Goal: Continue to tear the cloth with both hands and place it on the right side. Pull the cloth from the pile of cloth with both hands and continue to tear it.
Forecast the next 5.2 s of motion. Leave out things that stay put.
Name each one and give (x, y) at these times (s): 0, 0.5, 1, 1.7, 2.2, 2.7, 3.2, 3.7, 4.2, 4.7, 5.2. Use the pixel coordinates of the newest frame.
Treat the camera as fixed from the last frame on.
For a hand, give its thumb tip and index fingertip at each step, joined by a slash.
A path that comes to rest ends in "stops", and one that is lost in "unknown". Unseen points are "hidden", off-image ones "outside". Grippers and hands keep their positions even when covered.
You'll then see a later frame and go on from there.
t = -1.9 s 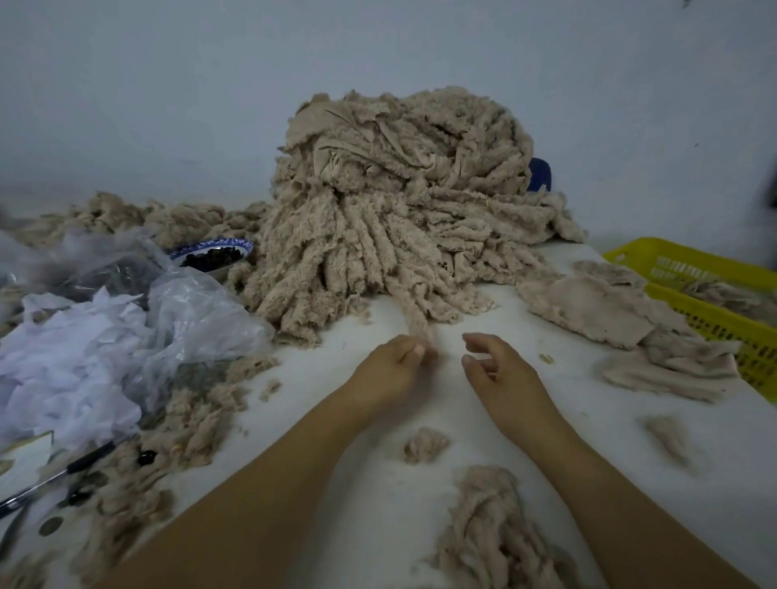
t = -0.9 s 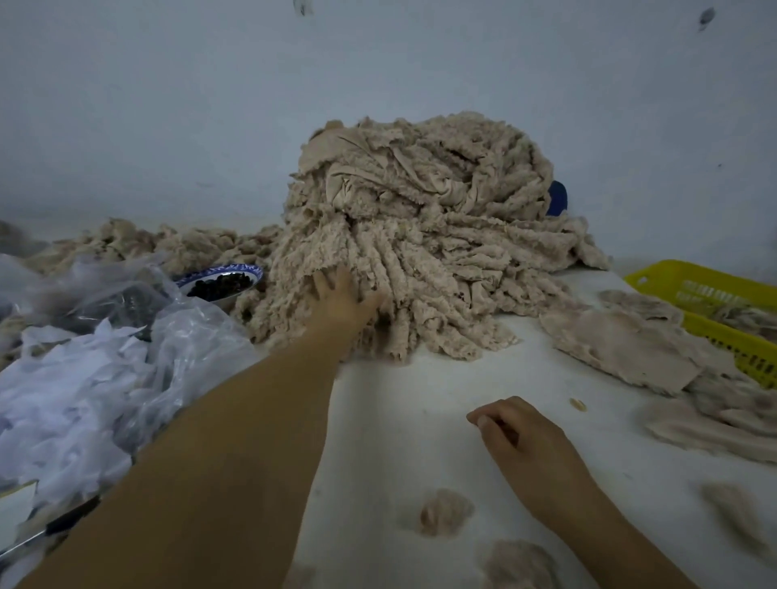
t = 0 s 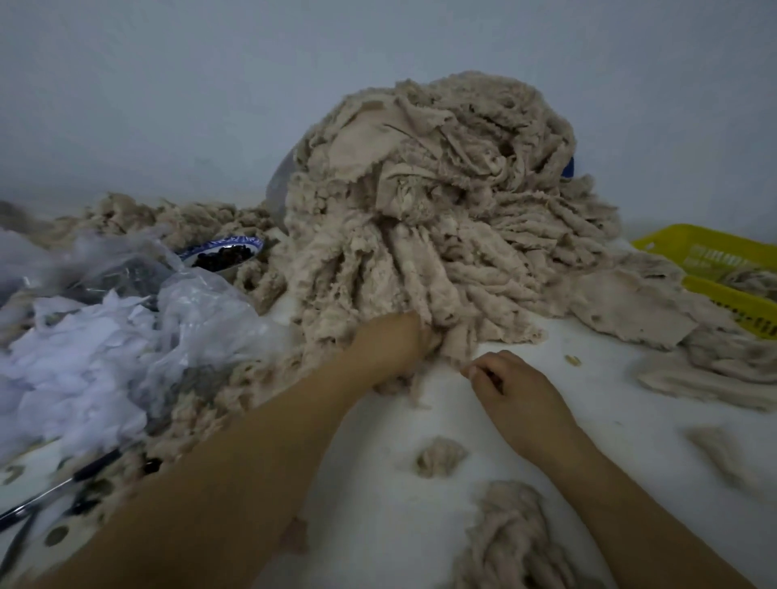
large bundle of beige plush cloth: (425, 219) (435, 258) (421, 272) (419, 246) (420, 249) (419, 251) (413, 247) stops
beige cloth piece: hidden hidden hidden hidden hidden (418, 356) (405, 361) (415, 370) (423, 385) (408, 377) (423, 395)
left hand: (426, 329)/(409, 346) (416, 292)/(399, 246) (336, 363)/(323, 378) (368, 354)/(347, 312) (417, 371)/(402, 332) (374, 317)/(389, 333) (383, 353)/(396, 359) (308, 331)/(332, 321) (421, 378)/(428, 371) (370, 360)/(394, 354) (389, 369)/(406, 360)
right hand: (470, 366)/(461, 374) (495, 384)/(484, 398) (527, 359)/(514, 377) (406, 374)/(402, 403) (434, 319)/(440, 330) (390, 402)/(382, 387) (433, 395)/(446, 407) (514, 347)/(502, 348) (477, 363)/(476, 355) (489, 352)/(498, 345) (449, 362)/(445, 363)

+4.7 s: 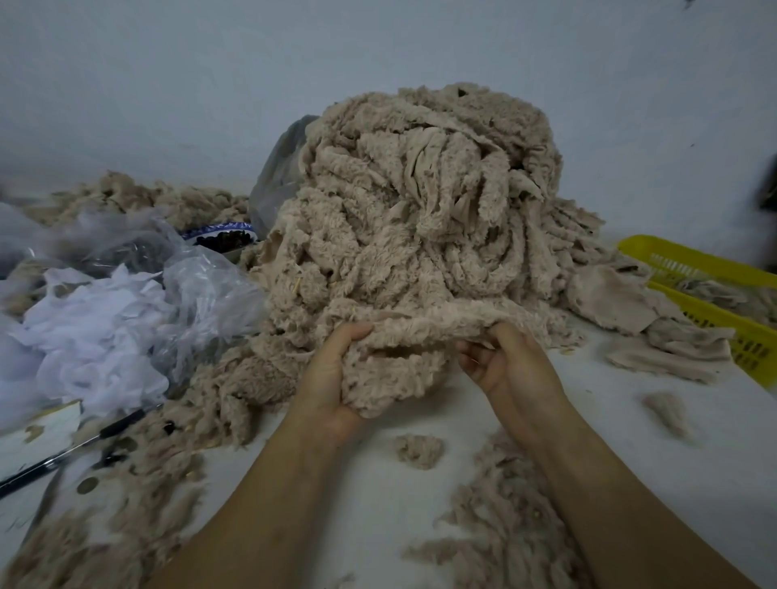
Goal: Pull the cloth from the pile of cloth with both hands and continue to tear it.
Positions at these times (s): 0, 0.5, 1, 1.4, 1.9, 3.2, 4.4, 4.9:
beige cloth piece: (413, 346) (426, 361) (418, 346) (420, 359) (411, 379) (420, 375) (447, 371) (464, 358)
left hand: (383, 328)/(404, 323) (396, 339)/(410, 333) (365, 314)/(387, 321) (375, 306)/(363, 305) (414, 326)/(426, 331) (417, 323)/(437, 329) (447, 337)/(440, 355) (408, 318)/(385, 298)
right hand: (481, 328)/(489, 323) (452, 331)/(446, 333) (494, 309)/(480, 316) (463, 320)/(459, 355) (414, 353)/(414, 311) (439, 325)/(433, 345) (458, 316)/(454, 335) (524, 304)/(521, 304)

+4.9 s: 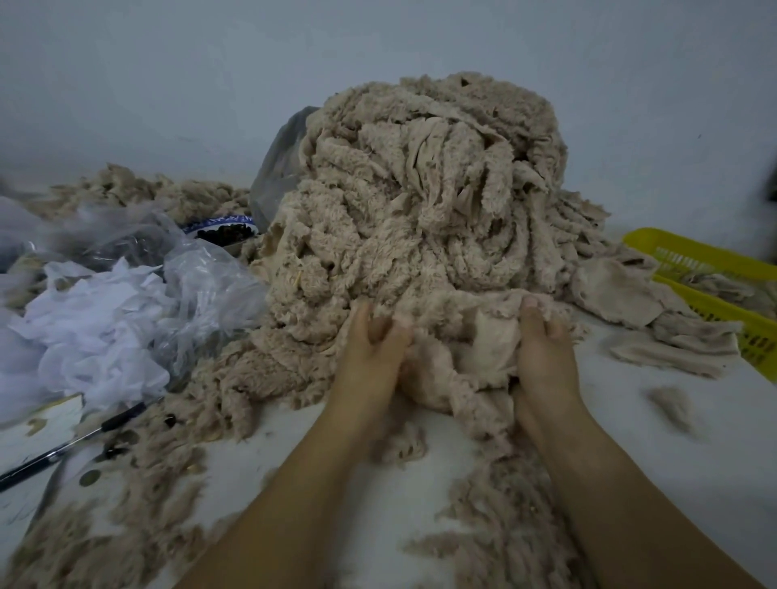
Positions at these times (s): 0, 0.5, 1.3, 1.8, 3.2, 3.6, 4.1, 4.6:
beige cloth piece: (467, 352) (499, 329) (426, 357) (417, 339) (683, 319) stops
beige cloth piece: hidden hidden hidden hidden (452, 327) (472, 325) (393, 337) (419, 342)
left hand: (410, 312)/(388, 291) (395, 326)/(404, 338) (403, 314)/(431, 324) (385, 303)/(408, 302) (378, 305)/(389, 318) (442, 348)/(428, 371) (352, 300)/(373, 289) (389, 316)/(397, 305)
right hand: (529, 297)/(526, 298) (558, 298)/(542, 293) (449, 330)/(447, 308) (470, 308)/(453, 325) (495, 301)/(480, 305) (513, 289)/(502, 294) (492, 302)/(498, 323) (452, 339)/(439, 333)

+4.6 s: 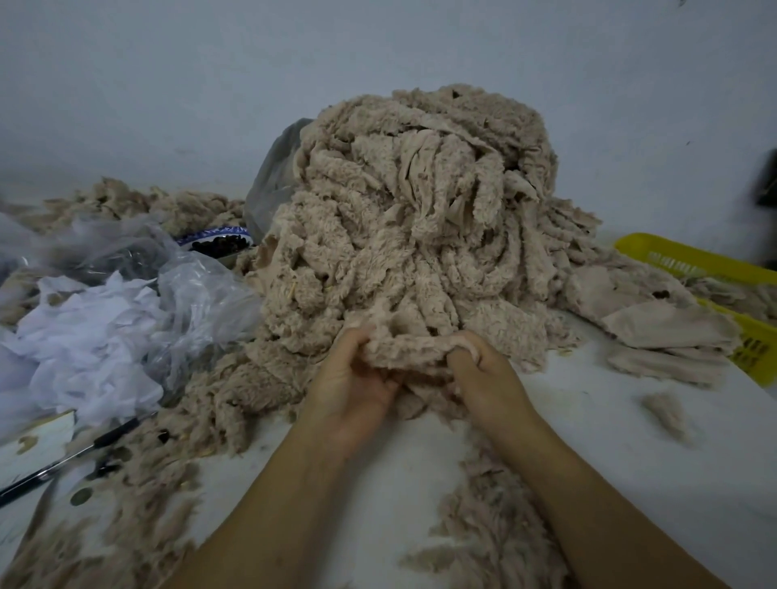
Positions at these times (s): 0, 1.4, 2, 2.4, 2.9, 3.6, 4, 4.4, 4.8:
beige cloth piece: (413, 352) (393, 360) (391, 348) (399, 361) (422, 365) (390, 345) (392, 342) (381, 335) (396, 353)
left hand: (382, 328)/(390, 316) (382, 325)/(393, 312) (359, 313)/(388, 306) (387, 337)/(397, 328) (416, 339)/(424, 359) (390, 355)/(421, 370) (436, 348)/(444, 366) (413, 342)/(418, 364) (414, 327)/(424, 324)
right hand: (445, 349)/(433, 342) (471, 336)/(481, 346) (438, 331)/(451, 361) (459, 323)/(470, 317) (509, 314)/(499, 336) (461, 322)/(458, 343) (435, 343)/(434, 358) (431, 361)/(432, 376) (438, 339)/(425, 325)

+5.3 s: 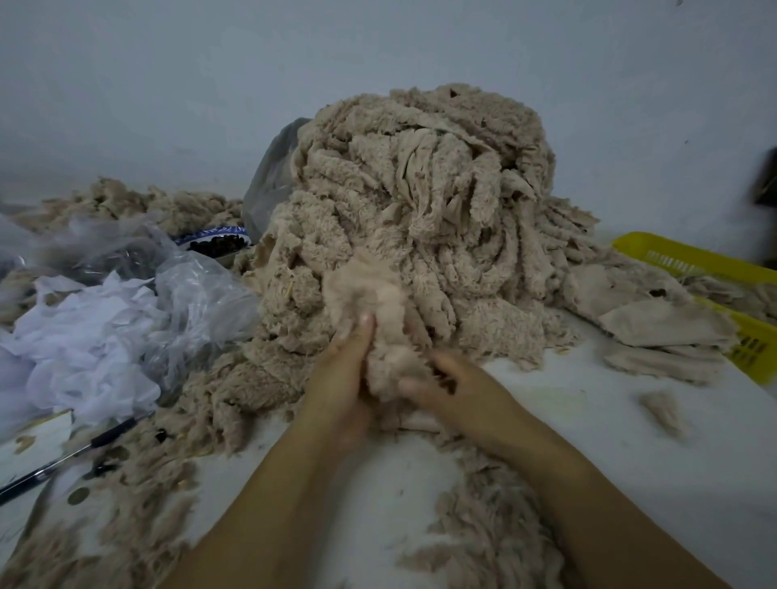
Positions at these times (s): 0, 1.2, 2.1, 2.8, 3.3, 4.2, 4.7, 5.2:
beige cloth piece: (379, 330) (600, 238) (588, 321) stops
beige plush cloth strip: hidden hidden (389, 307) (427, 317) (405, 330) (422, 339) (405, 322) (392, 325)
left hand: (376, 314)/(406, 315) (411, 349)/(423, 339) (378, 321)/(388, 345) (428, 361)/(435, 391) (379, 320)/(389, 342) (434, 367)/(421, 385) (400, 323)/(418, 354) (397, 326)/(407, 355)
right hand: (391, 380)/(396, 384) (567, 286)/(527, 292) (395, 362)/(368, 377) (438, 328)/(456, 356) (440, 323)/(427, 319) (440, 320)/(425, 351) (400, 360)/(419, 382) (428, 364)/(438, 375)

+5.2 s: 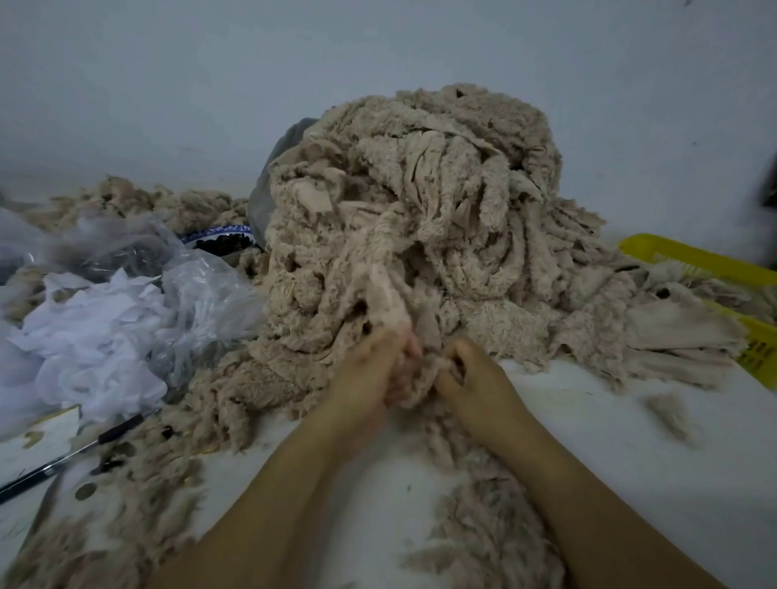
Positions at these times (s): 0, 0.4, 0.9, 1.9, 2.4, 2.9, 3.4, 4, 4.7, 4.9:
beige plush cloth strip: (398, 325) (400, 323) (404, 336) (403, 330) (408, 341) (411, 340) (447, 342) (408, 358) (410, 346) (405, 342)
left hand: (403, 327)/(413, 356) (416, 330)/(443, 336) (405, 328)/(419, 336) (348, 308)/(378, 307) (390, 321)/(416, 332) (430, 344)/(442, 367) (343, 300)/(355, 350) (399, 323)/(417, 332) (380, 315)/(414, 318) (377, 315)/(407, 316)
right hand: (434, 364)/(444, 376) (414, 346)/(413, 326) (428, 354)/(444, 375) (531, 314)/(512, 326) (421, 350)/(442, 371) (440, 332)/(450, 366) (508, 307)/(482, 329) (414, 358)/(419, 371) (444, 328)/(426, 347) (405, 367)/(400, 352)

